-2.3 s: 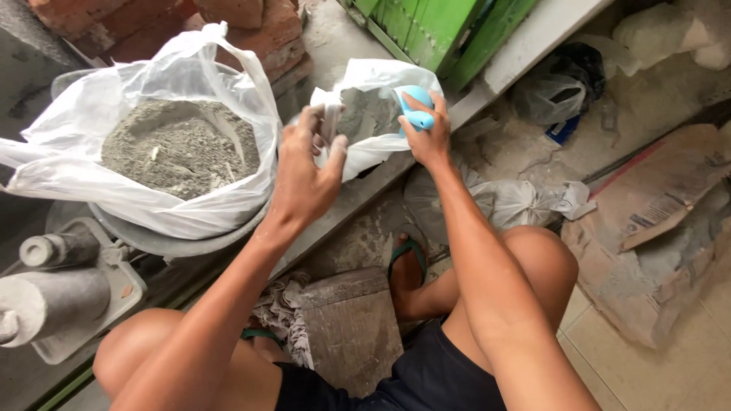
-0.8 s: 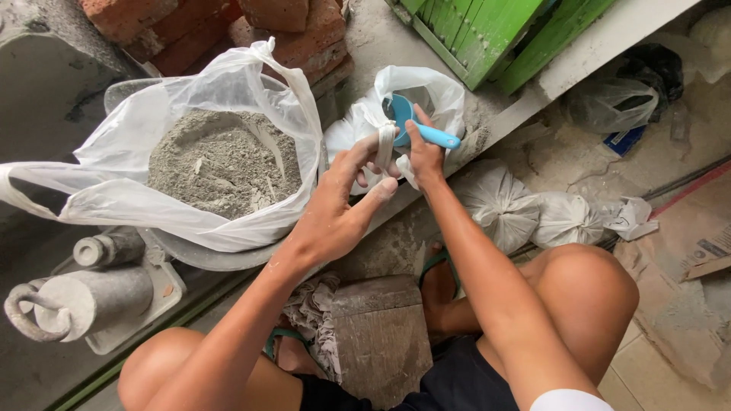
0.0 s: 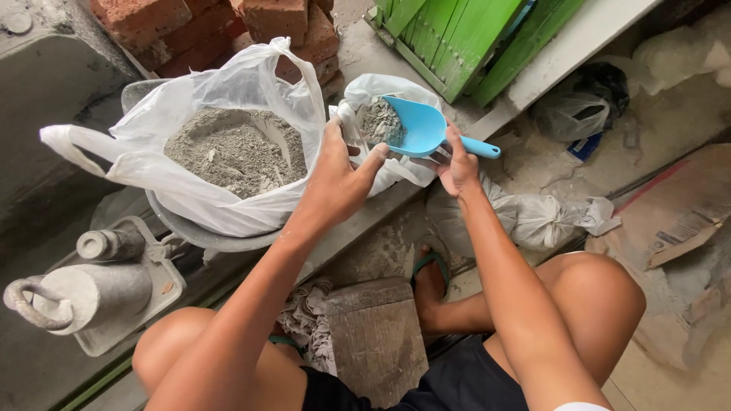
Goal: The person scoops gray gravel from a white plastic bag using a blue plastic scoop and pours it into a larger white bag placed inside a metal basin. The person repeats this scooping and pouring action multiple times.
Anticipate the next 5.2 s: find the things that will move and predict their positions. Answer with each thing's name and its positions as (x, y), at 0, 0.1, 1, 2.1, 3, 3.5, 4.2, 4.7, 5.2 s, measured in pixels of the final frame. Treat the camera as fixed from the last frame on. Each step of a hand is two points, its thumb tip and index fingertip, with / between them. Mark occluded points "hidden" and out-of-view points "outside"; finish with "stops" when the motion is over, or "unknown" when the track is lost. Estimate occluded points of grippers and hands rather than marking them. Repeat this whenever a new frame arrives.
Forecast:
blue plastic scoop: (420, 127) (426, 126) (434, 62) (266, 131) (256, 149) (244, 182) (244, 163) (270, 129) (280, 128)
small white plastic bag of gravel: (383, 123) (384, 130) (364, 171) stops
large white plastic bag of gravel: (223, 146) (223, 146) (223, 146) (237, 158) (229, 167) (226, 162) (226, 164) (224, 152) (225, 148)
left hand: (384, 144)/(345, 117) (383, 144)/(348, 120) (203, 94)/(272, 95) (107, 163)/(147, 173) (47, 149)/(110, 158) (41, 154)/(107, 162) (34, 154)/(112, 155) (38, 146)/(100, 153) (17, 143)/(66, 154)
right hand: (450, 126)/(444, 118) (459, 127)/(451, 117) (525, 58)/(485, 66) (292, 131)/(294, 92) (291, 152)/(279, 116) (264, 206)/(244, 174) (261, 187)/(242, 155) (277, 155)/(260, 130) (282, 155)/(261, 136)

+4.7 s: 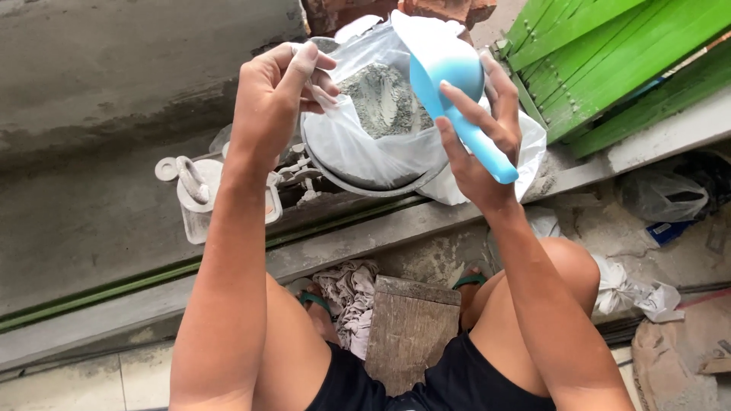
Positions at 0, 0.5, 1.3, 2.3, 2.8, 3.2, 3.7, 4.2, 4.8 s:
blue plastic scoop: (452, 94) (450, 99) (577, 121) (515, 143) (496, 156) (497, 161) (495, 155) (548, 143) (621, 65)
small white plastic bag of gravel: (520, 158) (520, 158) (520, 158) (531, 108) (552, 117) (539, 112) (522, 116) (509, 139) (468, 173)
left hand: (313, 47)/(333, 69) (293, 42)/(310, 62) (482, 204)/(471, 144) (517, 176)/(521, 144) (506, 184)/(493, 140) (512, 190)/(501, 137) (507, 184)/(491, 128) (514, 171)/(483, 120) (486, 106)/(456, 65)
right hand: (444, 117)/(446, 91) (437, 122)/(437, 99) (606, 128)/(628, 111) (503, 153)/(503, 141) (485, 159)/(486, 144) (490, 153)/(493, 142) (521, 161)/(520, 154) (595, 163)/(584, 156) (720, 97)/(668, 89)

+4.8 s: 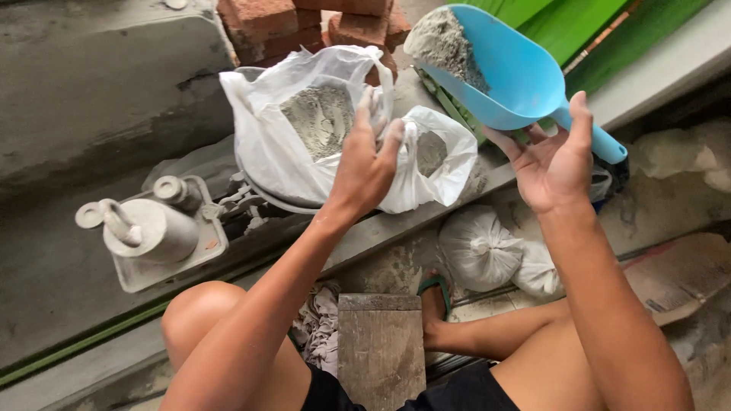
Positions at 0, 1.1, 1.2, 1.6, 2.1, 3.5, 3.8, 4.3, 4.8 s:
blue plastic scoop: (508, 75) (350, 106) (343, 114) (334, 120) (347, 106) (378, 110) (359, 130) (358, 118) (384, 87)
large white plastic bag of gravel: (308, 123) (310, 140) (308, 140) (312, 139) (311, 140) (313, 131) (313, 130) (319, 137) (312, 127)
left hand: (401, 119)/(371, 85) (233, 74)/(250, 72) (235, 76)/(248, 70) (244, 79)/(247, 64) (250, 76)/(244, 55) (330, 182)/(322, 179) (328, 160)/(306, 157) (302, 115)/(300, 139) (263, 81)/(241, 86)
right hand: (582, 95)/(548, 92) (391, 107)/(390, 84) (385, 107)/(382, 86) (367, 113)/(362, 90) (383, 104)/(385, 75) (383, 126)/(376, 101) (365, 153)/(353, 118) (380, 131)/(375, 94) (420, 101)/(431, 63)

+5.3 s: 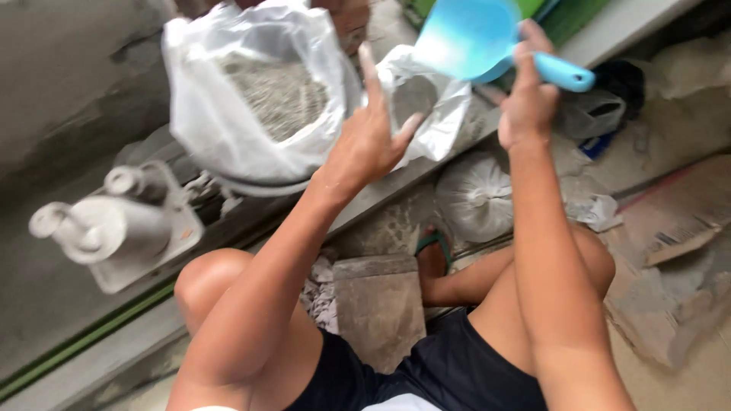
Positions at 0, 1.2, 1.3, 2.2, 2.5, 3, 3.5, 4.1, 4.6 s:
blue plastic scoop: (477, 41) (413, 110) (411, 111) (424, 97) (424, 103) (431, 100) (458, 96) (531, 58) (419, 57)
small white plastic bag of gravel: (420, 105) (427, 78) (425, 81) (403, 81) (402, 85) (408, 88) (409, 124) (410, 120) (398, 131)
left hand: (422, 117)/(364, 47) (419, 98)/(420, 44) (420, 100)/(421, 45) (405, 118)/(408, 56) (409, 114)/(407, 59) (411, 96)/(408, 59) (407, 74)/(399, 50) (395, 77)/(381, 76) (245, 54)/(238, 18)
right hand: (521, 51)/(527, 26) (395, 122)/(401, 98) (394, 113)/(395, 104) (398, 105)/(398, 87) (396, 102)/(397, 107) (433, 92)/(426, 94) (505, 98)/(491, 95) (619, 79)/(581, 88) (512, 69)/(477, 54)

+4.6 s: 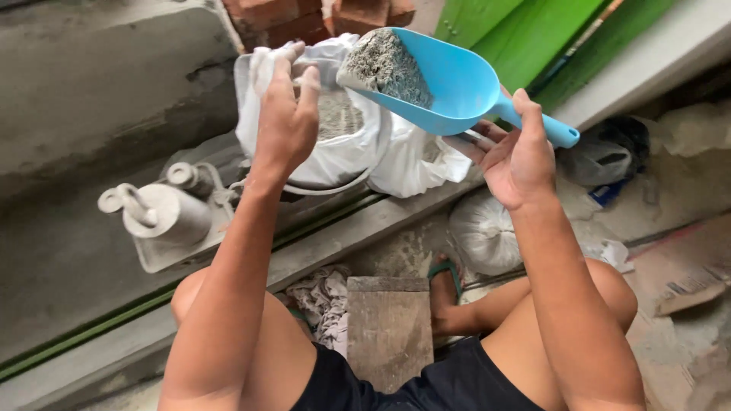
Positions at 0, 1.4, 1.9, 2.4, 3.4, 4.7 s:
blue plastic scoop: (443, 85) (368, 87) (375, 73) (372, 59) (482, 23) (505, 135)
small white plastic bag of gravel: (420, 158) (420, 158) (420, 158) (420, 158) (420, 158) (423, 143)
left hand: (309, 69)/(306, 44) (264, 82)/(265, 94) (267, 81)/(274, 90) (209, 49)/(217, 81) (382, 40)/(387, 46) (437, 171)/(419, 150)
right hand: (518, 95)/(492, 87) (409, 76)/(400, 65) (410, 77)/(409, 55) (409, 86)/(412, 45) (546, 45)/(527, 35) (542, 125)/(538, 116)

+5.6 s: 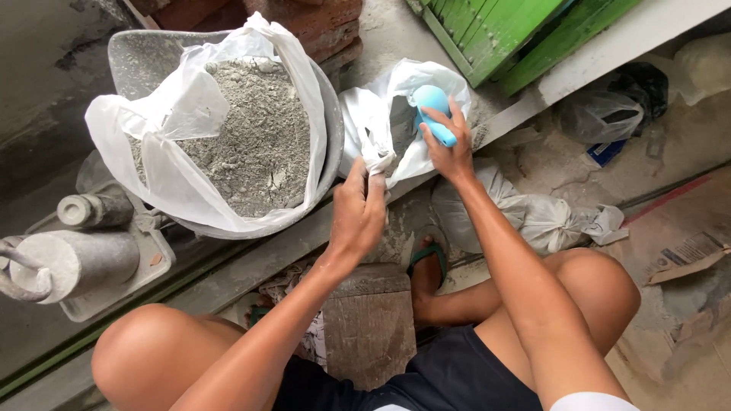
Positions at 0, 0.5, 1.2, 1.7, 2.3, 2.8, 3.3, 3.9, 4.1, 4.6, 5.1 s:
blue plastic scoop: (432, 112) (405, 154) (417, 129) (428, 99) (430, 85) (388, 107) (407, 106) (488, 74) (498, 46) (412, 49) (361, 67)
left hand: (377, 174)/(388, 179) (386, 171)/(399, 189) (400, 185)/(399, 180) (373, 169)/(388, 188) (380, 182)/(392, 201) (385, 176)/(394, 201) (384, 163)/(395, 187) (405, 171)/(400, 173) (417, 226)/(397, 213) (227, 165)/(109, 122) (256, 174)/(205, 130)
right hand: (423, 127)/(423, 107) (382, 151)/(380, 135) (395, 120)/(397, 109) (442, 98)/(450, 86) (420, 90)/(425, 80) (395, 115)/(397, 97) (432, 109)/(432, 99) (567, 92)/(549, 76) (606, 83)/(569, 51) (578, 73)/outside (488, 68)/outside

